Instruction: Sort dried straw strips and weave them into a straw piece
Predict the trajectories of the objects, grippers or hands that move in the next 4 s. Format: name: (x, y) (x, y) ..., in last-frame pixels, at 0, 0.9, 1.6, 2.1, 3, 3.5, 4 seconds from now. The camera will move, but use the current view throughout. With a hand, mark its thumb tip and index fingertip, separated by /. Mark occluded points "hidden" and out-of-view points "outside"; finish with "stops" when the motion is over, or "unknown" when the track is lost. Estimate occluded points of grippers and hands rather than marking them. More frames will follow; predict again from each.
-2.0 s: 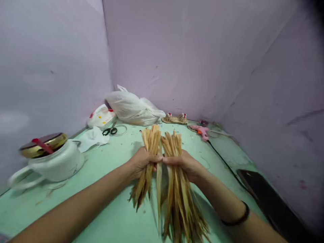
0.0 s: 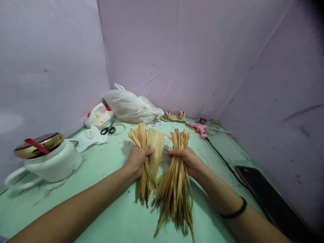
small bundle of dried straw strips: (146, 162) (147, 162) (147, 162) (148, 163) (149, 164) (150, 166) (141, 156)
large bundle of dried straw strips: (177, 177) (177, 177) (172, 180) (171, 182) (172, 183) (172, 184) (226, 164)
left hand: (158, 149)/(154, 145) (161, 151)/(159, 145) (163, 152)/(160, 144) (165, 156)/(162, 147) (165, 159)/(163, 148) (167, 161)/(165, 150) (152, 146)/(151, 145)
right hand: (168, 152)/(170, 150) (170, 153)/(171, 149) (165, 154)/(162, 148) (163, 159)/(161, 150) (163, 159)/(162, 151) (164, 161)/(161, 152) (214, 132)/(209, 127)

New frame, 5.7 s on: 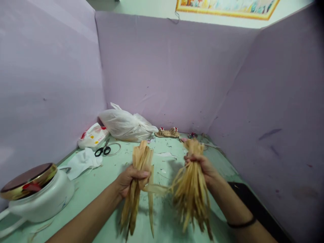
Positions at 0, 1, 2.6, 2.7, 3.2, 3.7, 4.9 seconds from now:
small bundle of dried straw strips: (137, 186) (146, 186) (133, 179) (137, 186) (132, 181) (140, 186) (144, 193)
large bundle of dried straw strips: (193, 184) (169, 192) (213, 187) (185, 196) (199, 200) (182, 201) (171, 206)
left hand: (148, 175)/(148, 173) (160, 178)/(159, 169) (144, 170)/(144, 165) (150, 175)/(149, 169) (151, 174)/(144, 174) (155, 177)/(151, 177) (161, 180)/(156, 179)
right hand: (189, 159)/(190, 159) (160, 180)/(156, 172) (196, 150)/(187, 151) (180, 162)/(174, 160) (182, 172)/(177, 165) (169, 173)/(171, 172) (164, 173)/(167, 175)

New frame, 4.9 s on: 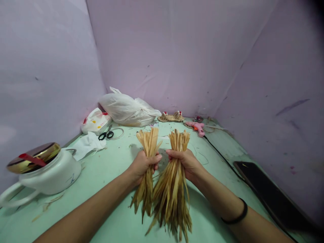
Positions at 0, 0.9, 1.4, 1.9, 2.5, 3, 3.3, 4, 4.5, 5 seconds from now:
small bundle of dried straw strips: (147, 169) (144, 167) (146, 169) (147, 170) (153, 175) (150, 172) (146, 168) (146, 170) (144, 170) (142, 167)
large bundle of dried straw strips: (175, 181) (181, 177) (183, 178) (180, 181) (176, 185) (175, 185) (173, 183) stops
left hand: (165, 158)/(159, 157) (155, 151)/(157, 151) (158, 153)/(160, 154) (159, 156)/(160, 153) (166, 161)/(166, 156) (163, 155)/(163, 151) (159, 151)/(161, 154) (161, 155)/(159, 157) (159, 156)/(158, 154) (158, 155)/(154, 158)
right hand: (167, 152)/(170, 154) (174, 149)/(169, 144) (175, 151)/(174, 147) (170, 159)/(165, 152) (164, 157)/(165, 157) (162, 159)/(161, 152) (163, 161)/(161, 156) (162, 157)/(159, 157) (165, 158)/(156, 153) (162, 158)/(163, 156)

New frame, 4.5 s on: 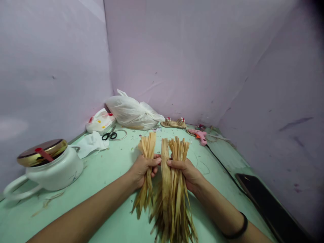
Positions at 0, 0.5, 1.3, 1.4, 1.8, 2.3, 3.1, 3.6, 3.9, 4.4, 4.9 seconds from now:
small bundle of dried straw strips: (146, 173) (145, 171) (151, 177) (150, 175) (153, 177) (153, 176) (153, 175) (151, 173) (152, 174) (145, 164) (139, 152)
large bundle of dried straw strips: (175, 189) (175, 189) (176, 191) (176, 191) (176, 191) (177, 191) (178, 190) (175, 192) (175, 193) (187, 176) (206, 161)
left hand: (162, 161)/(161, 159) (161, 160)/(157, 163) (164, 164)/(165, 155) (164, 165)/(165, 155) (166, 168)/(167, 156) (167, 168)/(166, 158) (167, 167)/(167, 157) (168, 171)/(167, 161) (169, 172)/(168, 162) (160, 160)/(158, 159) (146, 159)/(146, 157)
right hand: (168, 164)/(160, 157) (166, 163)/(167, 161) (166, 166)/(165, 159) (167, 164)/(167, 162) (167, 165)/(165, 157) (170, 167)/(168, 161) (168, 164)/(166, 160) (166, 169)/(164, 159) (166, 170)/(164, 161) (182, 157)/(185, 154) (207, 148)/(208, 141)

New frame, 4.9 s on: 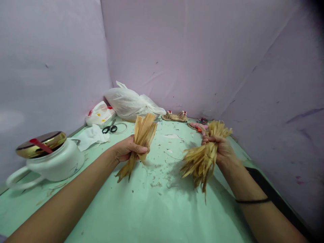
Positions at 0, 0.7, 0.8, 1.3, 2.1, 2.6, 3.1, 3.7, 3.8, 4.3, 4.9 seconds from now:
small bundle of dried straw strips: (139, 144) (152, 163) (152, 163) (152, 164) (145, 154) (149, 162) (151, 163) (129, 143) (137, 147) (151, 166) (150, 166)
large bundle of dried straw strips: (208, 154) (176, 182) (176, 182) (176, 184) (192, 171) (176, 182) (174, 184) (196, 163) (193, 167) (174, 180) (176, 180)
left hand: (147, 152)/(146, 150) (170, 163)/(168, 154) (170, 163)/(168, 156) (171, 160)/(165, 159) (157, 150)/(153, 149) (167, 162)/(163, 158) (167, 162)/(163, 162) (140, 135)/(140, 134) (149, 142)/(147, 140) (170, 161)/(162, 161) (168, 161)/(162, 162)
right hand: (208, 140)/(210, 134) (167, 158)/(164, 152) (167, 158)/(165, 152) (164, 162)/(161, 154) (184, 147)/(184, 146) (166, 161)/(162, 154) (165, 163)/(162, 158) (191, 145)/(193, 142) (186, 147)/(186, 142) (168, 156)/(161, 157) (169, 158)/(166, 155)

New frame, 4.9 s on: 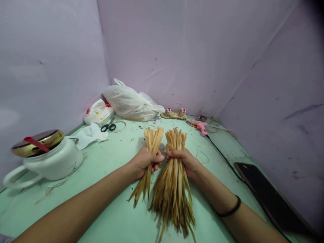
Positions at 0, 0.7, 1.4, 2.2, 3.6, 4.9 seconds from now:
left hand: (166, 159)/(161, 159) (155, 151)/(154, 153) (155, 139)/(147, 154) (155, 139)/(162, 150) (163, 148)/(166, 149) (161, 151)/(159, 153)

